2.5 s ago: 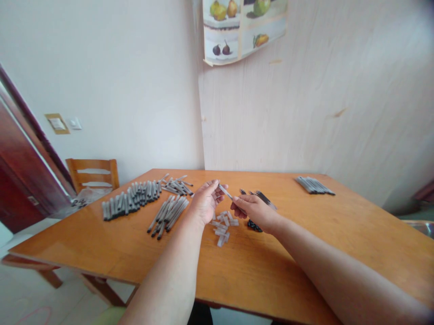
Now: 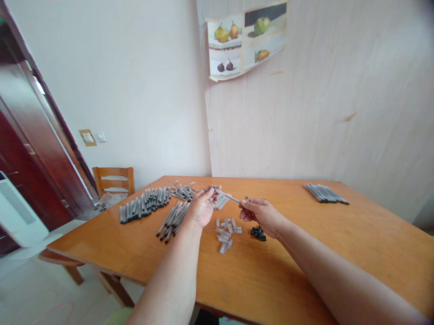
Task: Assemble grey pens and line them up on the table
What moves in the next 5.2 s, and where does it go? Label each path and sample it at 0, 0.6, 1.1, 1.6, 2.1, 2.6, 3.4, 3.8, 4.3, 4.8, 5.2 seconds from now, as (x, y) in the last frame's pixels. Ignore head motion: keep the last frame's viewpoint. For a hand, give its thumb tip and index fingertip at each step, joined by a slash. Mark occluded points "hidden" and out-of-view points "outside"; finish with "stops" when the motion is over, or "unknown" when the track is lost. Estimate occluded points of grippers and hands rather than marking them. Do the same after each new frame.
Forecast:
grey pen with black end: (229, 196) (229, 197) (226, 196) (214, 193) (215, 194) (217, 194) (222, 196) stops
clear pen cap: hidden hidden hidden (236, 229) (240, 228) (243, 207) (242, 207) (239, 205) stops
left hand: (214, 190)/(213, 189) (215, 190)/(214, 189) (231, 197)/(232, 196) (219, 190)/(218, 192) (219, 190)/(219, 192) (221, 191)/(220, 194) (225, 193)/(225, 196) (227, 194)/(228, 197) stops
right hand: (241, 202)/(241, 210) (241, 203)/(241, 211) (240, 201)/(239, 210) (243, 230)/(241, 231) (247, 230)/(247, 231) (243, 210)/(245, 212) (243, 210)/(243, 211) stops

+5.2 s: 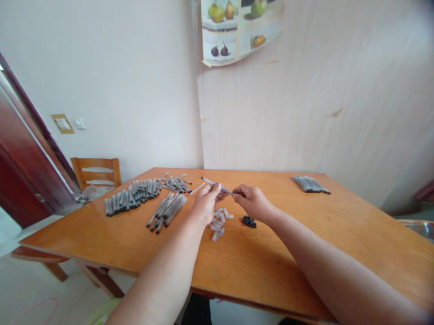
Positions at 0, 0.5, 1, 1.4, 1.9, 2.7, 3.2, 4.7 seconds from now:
grey pen with black end: (218, 187) (218, 185) (218, 185) (223, 187) (226, 186) (232, 189) (234, 194) (320, 187)
clear pen cap: (231, 194) (230, 195) (226, 199) (225, 201) hidden hidden hidden hidden
left hand: (222, 184)/(223, 188) (222, 185)/(220, 185) (223, 186)/(221, 183) (227, 189)/(227, 186) (230, 192)/(231, 188) (231, 196)/(235, 193) (227, 195)/(230, 192) (218, 191)/(218, 184)
right hand: (235, 196)/(234, 199) (232, 197)/(231, 200) (235, 196)/(233, 198) (240, 189)/(239, 193) (241, 186)/(239, 189) (241, 184)/(238, 186) (241, 197)/(241, 201) (320, 187)/(318, 188)

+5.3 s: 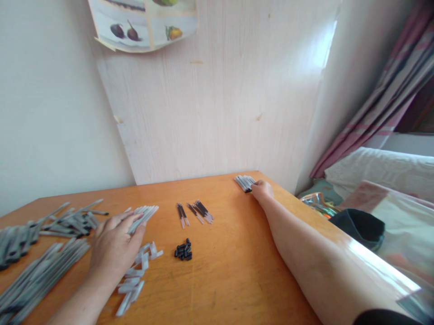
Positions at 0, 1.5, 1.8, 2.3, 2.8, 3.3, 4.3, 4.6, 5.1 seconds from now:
left hand: (142, 224)/(143, 216) (143, 224)/(142, 216) (143, 224)/(142, 215) (141, 223)/(143, 215) (131, 219)/(133, 215) (122, 226)/(126, 221) (126, 232)/(132, 228) (125, 232)/(130, 227) (126, 238)/(131, 231)
right hand: (254, 188)/(253, 188) (253, 188)/(249, 187) (253, 188)/(250, 188) (256, 184)/(253, 184) (234, 190)/(231, 188) (232, 195)/(230, 192) (229, 210)/(232, 205) (229, 211)/(232, 205) (229, 212)/(230, 208)

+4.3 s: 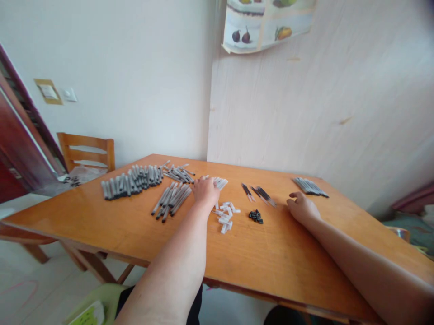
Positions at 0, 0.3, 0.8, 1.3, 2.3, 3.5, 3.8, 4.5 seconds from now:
right hand: (289, 200)/(291, 197) (290, 201)/(291, 197) (290, 202)/(289, 199) (291, 206)/(290, 204) (290, 209)/(291, 206) (285, 203)/(284, 199) stops

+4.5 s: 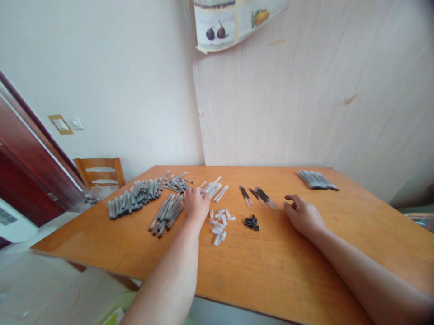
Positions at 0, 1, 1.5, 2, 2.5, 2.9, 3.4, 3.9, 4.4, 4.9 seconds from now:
translucent grey pen barrel: (203, 192) (235, 186) (233, 191) (222, 194) (222, 194) (222, 194) (222, 183) (225, 187) (228, 189) (228, 190)
black ink refill: hidden hidden hidden hidden (263, 197) (263, 199) (258, 187) (256, 190) (256, 190) (253, 192)
left hand: (204, 195)/(203, 193) (233, 186)/(231, 186) (230, 183)/(230, 186) (220, 180)/(221, 186) (222, 180)/(222, 187) (223, 181)/(223, 187) (229, 185)/(228, 183) (226, 192)/(231, 187) (226, 195)/(233, 191) (226, 195)/(234, 192)
right hand: (286, 204)/(286, 200) (256, 196)/(252, 200) (269, 190)/(265, 189) (267, 203)/(268, 204) (265, 205)/(267, 208) (269, 207)/(270, 210) (268, 196)/(268, 198) (273, 191)/(277, 187) stops

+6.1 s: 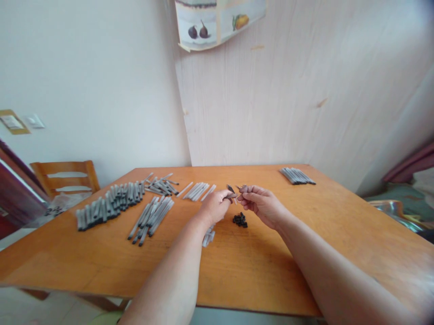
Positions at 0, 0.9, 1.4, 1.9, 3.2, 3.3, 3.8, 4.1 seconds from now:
translucent grey pen barrel: (228, 197) (215, 185) (216, 186) (217, 188) (230, 195) stops
small black pen end plug: hidden hidden (243, 216) (246, 213) (243, 194) (242, 195) stops
left hand: (228, 201)/(236, 203) (217, 191)/(222, 186) (218, 192)/(224, 188) (219, 193)/(224, 189) (229, 200)/(237, 198) (229, 201)/(237, 200) (229, 201)/(236, 202) (229, 202)/(236, 204)
right hand: (244, 195)/(244, 195) (240, 207)/(235, 207) (249, 213)/(242, 215) (253, 214)/(246, 216) (245, 194)/(246, 194) (244, 195)/(245, 195) (242, 197)/(244, 196) (241, 197)/(243, 197)

